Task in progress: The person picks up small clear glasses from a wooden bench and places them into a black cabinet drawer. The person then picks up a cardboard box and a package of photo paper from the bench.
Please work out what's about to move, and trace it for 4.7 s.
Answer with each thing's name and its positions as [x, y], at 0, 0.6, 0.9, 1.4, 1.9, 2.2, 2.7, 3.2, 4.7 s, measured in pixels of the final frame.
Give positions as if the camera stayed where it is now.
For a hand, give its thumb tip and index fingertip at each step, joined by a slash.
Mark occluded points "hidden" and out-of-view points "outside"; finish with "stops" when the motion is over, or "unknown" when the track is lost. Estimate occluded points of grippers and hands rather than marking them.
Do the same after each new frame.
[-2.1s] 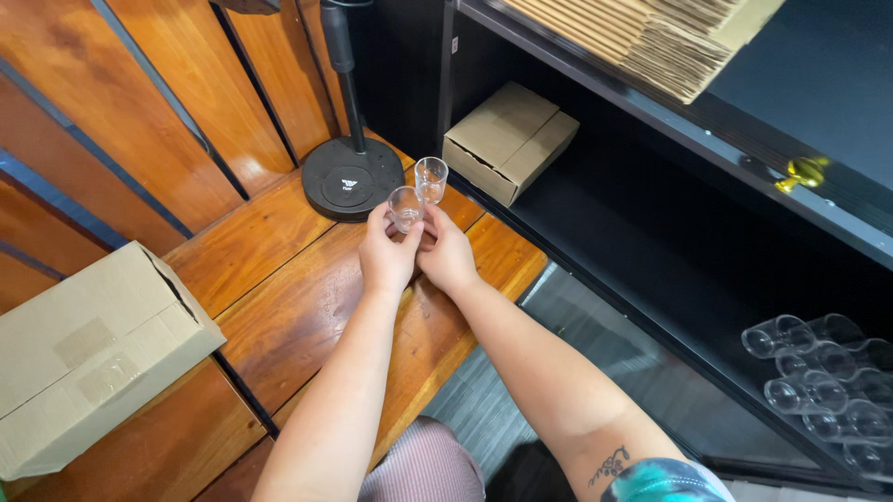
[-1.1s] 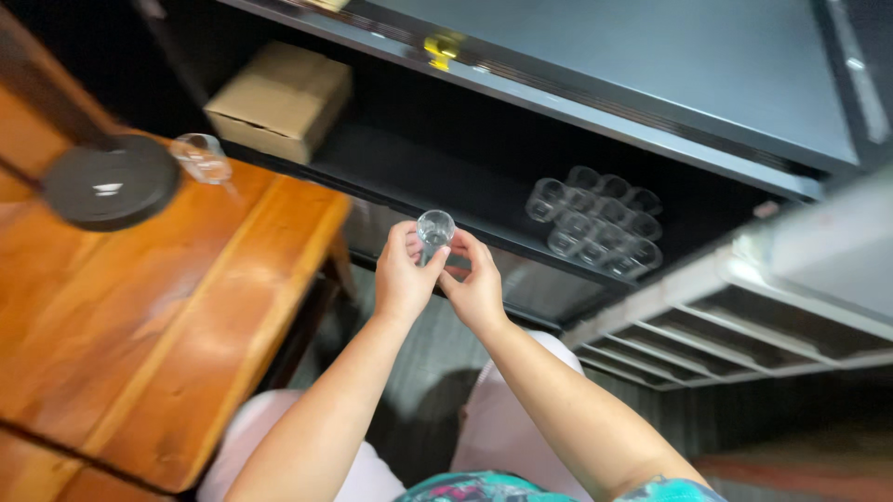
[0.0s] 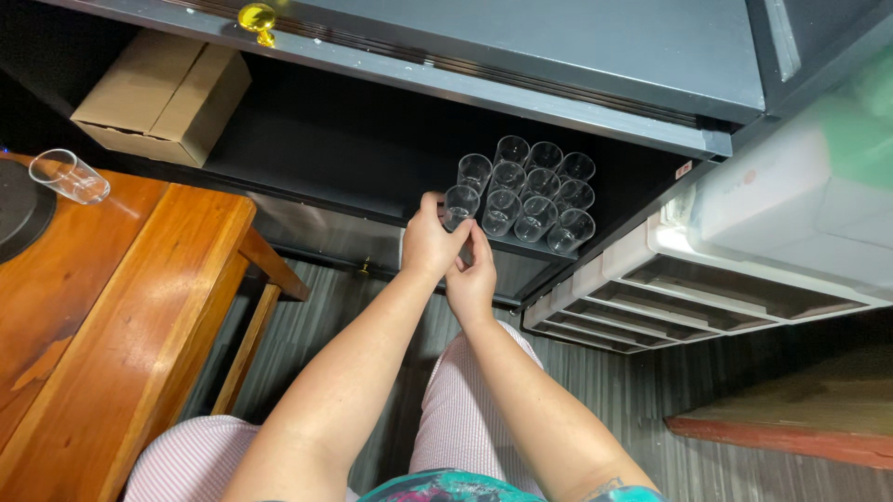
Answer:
small clear glass: [70, 177] [70, 177] [70, 177] [70, 177] [70, 177] [70, 177] [70, 177] [70, 177] [124, 184]
left hand: [472, 225]/[446, 201] [475, 220]/[451, 197] [476, 220]/[451, 197] [460, 235]/[430, 209] [379, 281]/[374, 275] [308, 302]/[302, 288] [184, 295]/[172, 282] [108, 236]/[99, 230] [137, 196]/[94, 178]
right hand: [444, 256]/[474, 221] [448, 252]/[480, 218] [449, 251]/[480, 216] [439, 265]/[459, 238] [366, 302]/[370, 275] [301, 322]/[295, 290] [185, 315]/[161, 287] [126, 251]/[104, 220] [149, 213]/[144, 169]

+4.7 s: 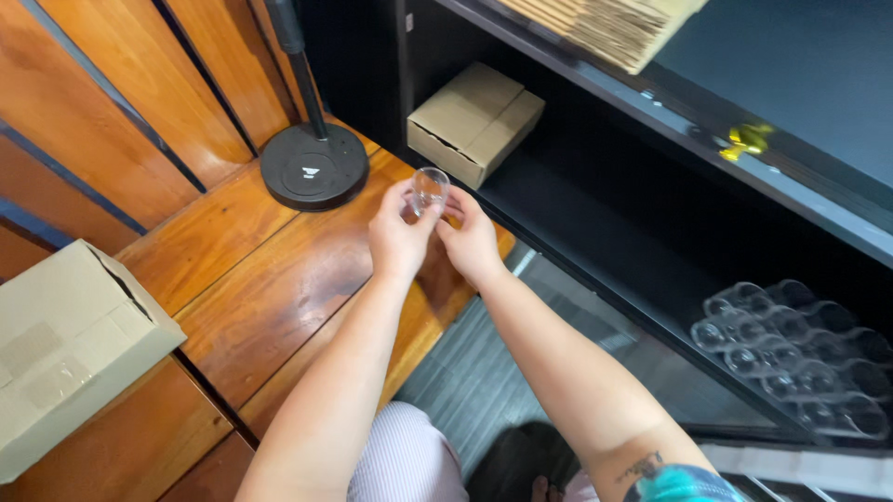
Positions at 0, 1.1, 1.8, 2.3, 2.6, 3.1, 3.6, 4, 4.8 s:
small clear glass: [428, 192] [673, 326] [678, 310] [688, 310] stops
left hand: [440, 208]/[414, 181] [675, 349]/[657, 311] [684, 332]/[665, 296] [689, 327]/[671, 293] [690, 328]/[669, 293] [602, 368]/[586, 346] [515, 429]/[499, 406] [534, 452]/[530, 435] [476, 461]/[468, 450]
right hand: [434, 222]/[445, 185] [646, 356]/[682, 326] [647, 349]/[680, 318] [654, 350]/[688, 318] [655, 351]/[687, 321] [655, 379]/[663, 358] [549, 429]/[546, 412] [528, 465]/[521, 449] [460, 460]/[451, 459]

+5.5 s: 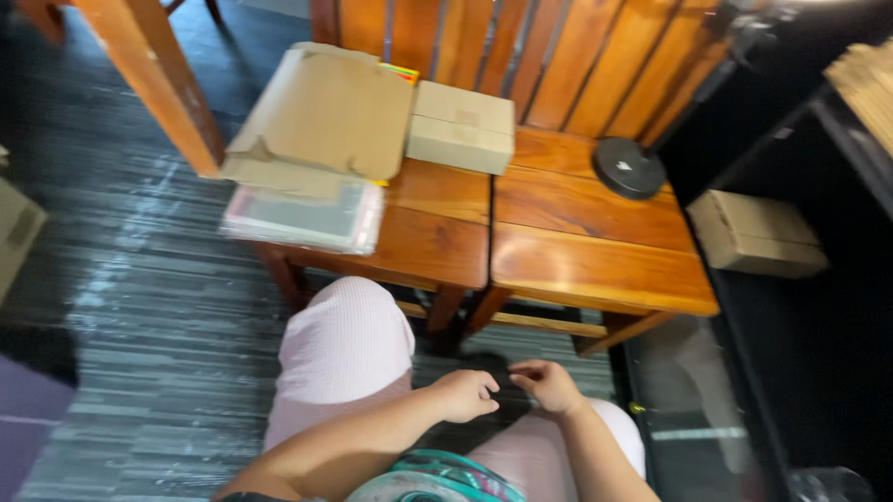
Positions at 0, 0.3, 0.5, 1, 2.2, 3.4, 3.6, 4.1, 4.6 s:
stack of flat cardboard box blanks: [324, 123] [324, 123] [324, 123] [324, 123] [333, 112] [579, 213] [625, 250] [664, 285] [664, 288]
left hand: [498, 405]/[497, 392] [469, 395]/[469, 382] [445, 375]/[453, 362] [266, 173]/[266, 166] [293, 127]/[279, 126] [516, 250]/[500, 211] [560, 273]/[545, 232] [608, 299]/[592, 266] [625, 308]/[594, 262]
right hand: [511, 377]/[508, 370] [503, 374]/[502, 367] [482, 369]/[481, 360] [432, 239]/[432, 238] [388, 162]/[405, 148] [617, 302]/[664, 277] [649, 335]/[699, 317] [686, 357]/[732, 348] [700, 354]/[735, 350]

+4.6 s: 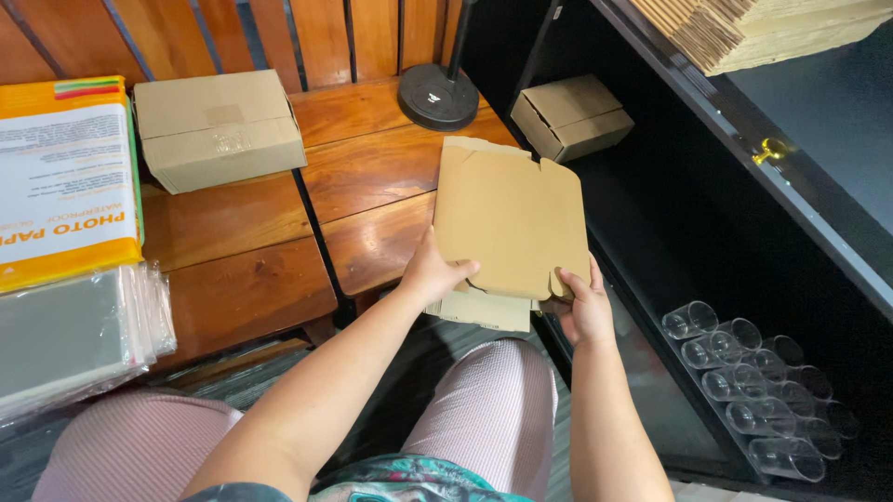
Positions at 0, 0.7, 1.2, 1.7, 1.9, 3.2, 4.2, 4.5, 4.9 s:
stack of flat cardboard box blanks: [508, 230] [499, 215] [443, 214] [444, 223] [444, 225] [438, 219] stops
orange and white photo paper package: [53, 181] [53, 181] [53, 181] [53, 181] [53, 181] [53, 181] [53, 181] [27, 183] [13, 180]
left hand: [482, 266]/[438, 226] [469, 287]/[436, 241] [420, 242]/[407, 254] [415, 241]/[409, 254] [413, 241]/[408, 260] [399, 305]/[412, 317] outside outside outside
right hand: [563, 270]/[589, 251] [536, 225]/[567, 188] [483, 249]/[495, 218] [540, 288]/[553, 274] [543, 281]/[557, 267] [563, 275]/[575, 264] [182, 258]/[184, 241] [132, 251]/[144, 236] [114, 232]/[136, 231]

